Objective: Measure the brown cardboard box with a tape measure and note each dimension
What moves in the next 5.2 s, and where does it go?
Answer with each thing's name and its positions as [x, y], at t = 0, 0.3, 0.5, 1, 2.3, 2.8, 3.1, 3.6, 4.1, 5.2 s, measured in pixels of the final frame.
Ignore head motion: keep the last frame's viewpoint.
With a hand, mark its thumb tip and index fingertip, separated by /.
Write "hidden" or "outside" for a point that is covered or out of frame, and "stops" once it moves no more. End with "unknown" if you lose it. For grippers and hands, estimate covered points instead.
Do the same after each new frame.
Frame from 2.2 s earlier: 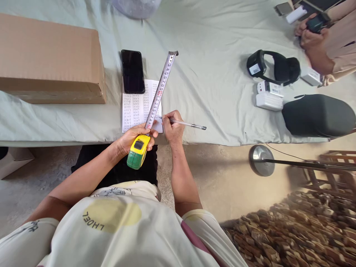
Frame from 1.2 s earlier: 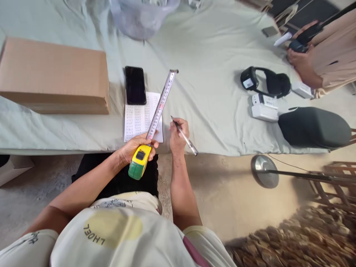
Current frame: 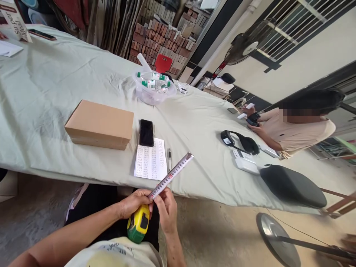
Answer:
yellow and green tape measure: [139, 223] [138, 224] [136, 225] [97, 214] [82, 231] [84, 235] [85, 234] [84, 235] [32, 223] outside
brown cardboard box: [100, 125] [100, 125] [100, 125] [100, 125] [103, 126] [104, 126] [105, 126] [105, 126] [103, 127] [108, 128]
left hand: [155, 201]/[153, 204] [154, 205]/[152, 206] [152, 204]/[153, 205] [109, 186]/[112, 188] [98, 191]/[100, 188] [100, 195]/[102, 192] [102, 195]/[104, 193] [100, 194]/[103, 192] [65, 193]/[69, 192] [41, 152]/[57, 144]
right hand: [159, 193]/[156, 194] [157, 190]/[155, 195] [165, 181]/[162, 188] [139, 147]/[143, 135] [124, 133]/[131, 118] [125, 133]/[132, 119] [127, 132]/[132, 119] [127, 131]/[133, 118] [136, 125]/[134, 118] [133, 133]/[130, 128]

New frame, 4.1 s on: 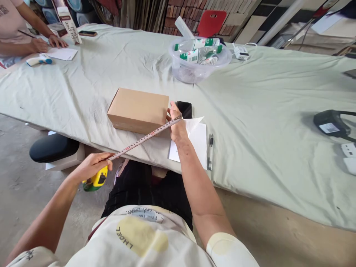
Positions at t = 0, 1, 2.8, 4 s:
yellow and green tape measure: [96, 178] [77, 144] hidden [136, 181]
brown cardboard box: [139, 111] [143, 111] [143, 116] [143, 96]
left hand: [114, 163]/[116, 163] [97, 131]/[106, 126] unknown
right hand: [173, 106]/[170, 99] [169, 114]/[166, 109] [171, 122]/[168, 110] [172, 86]/[168, 88]

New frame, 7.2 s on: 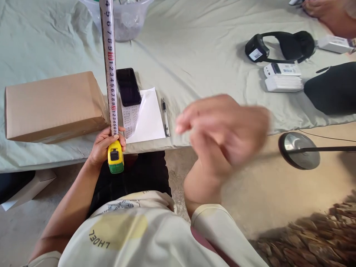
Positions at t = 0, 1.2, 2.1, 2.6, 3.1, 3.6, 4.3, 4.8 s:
yellow and green tape measure: [116, 157] [123, 160] [136, 162] stops
clear and black pen: [165, 117] [171, 131] [181, 128] stops
left hand: [120, 137]/[123, 131] [134, 141]/[138, 125] [147, 143]/[152, 134] [148, 144]/[154, 137] [149, 144]/[154, 137] [148, 144]/[155, 134] stops
right hand: [197, 106]/[185, 107] [185, 121]/[173, 119] [161, 125]/[160, 125] [162, 126]/[163, 128] stops

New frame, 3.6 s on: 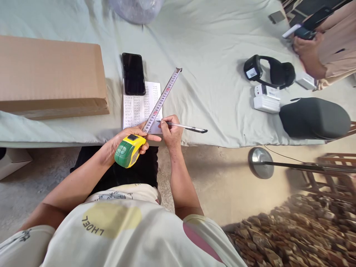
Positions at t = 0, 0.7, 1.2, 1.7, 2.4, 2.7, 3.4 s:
clear and black pen: [184, 127] [184, 127] [182, 127] [182, 127] [184, 128] [183, 127] [192, 130]
right hand: [163, 121]/[162, 124] [165, 121]/[164, 124] [164, 121]/[163, 124] [166, 122]/[164, 125] [167, 121]/[165, 124] [166, 121]/[165, 125] [177, 118]/[176, 119]

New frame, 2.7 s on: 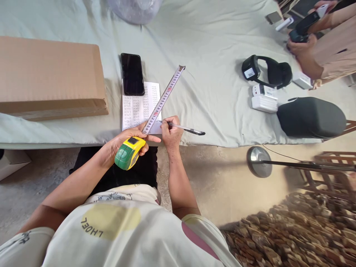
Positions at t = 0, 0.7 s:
clear and black pen: [182, 128] [191, 130]
right hand: [165, 121]/[164, 125] [176, 118]/[175, 120]

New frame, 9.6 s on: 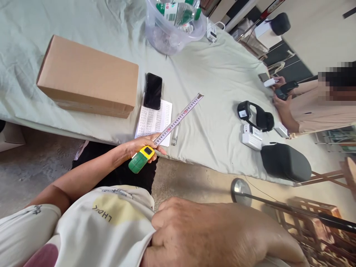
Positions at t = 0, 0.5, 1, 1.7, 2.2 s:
yellow and green tape measure: [141, 159] [141, 166] [106, 172] [89, 175] [100, 169]
brown cardboard box: [89, 77] [89, 77] [89, 77] [95, 82] [103, 69]
left hand: [158, 149]/[165, 137] [156, 154]/[164, 139] [118, 149]/[125, 141] [97, 147]/[103, 138] [108, 143]/[112, 135]

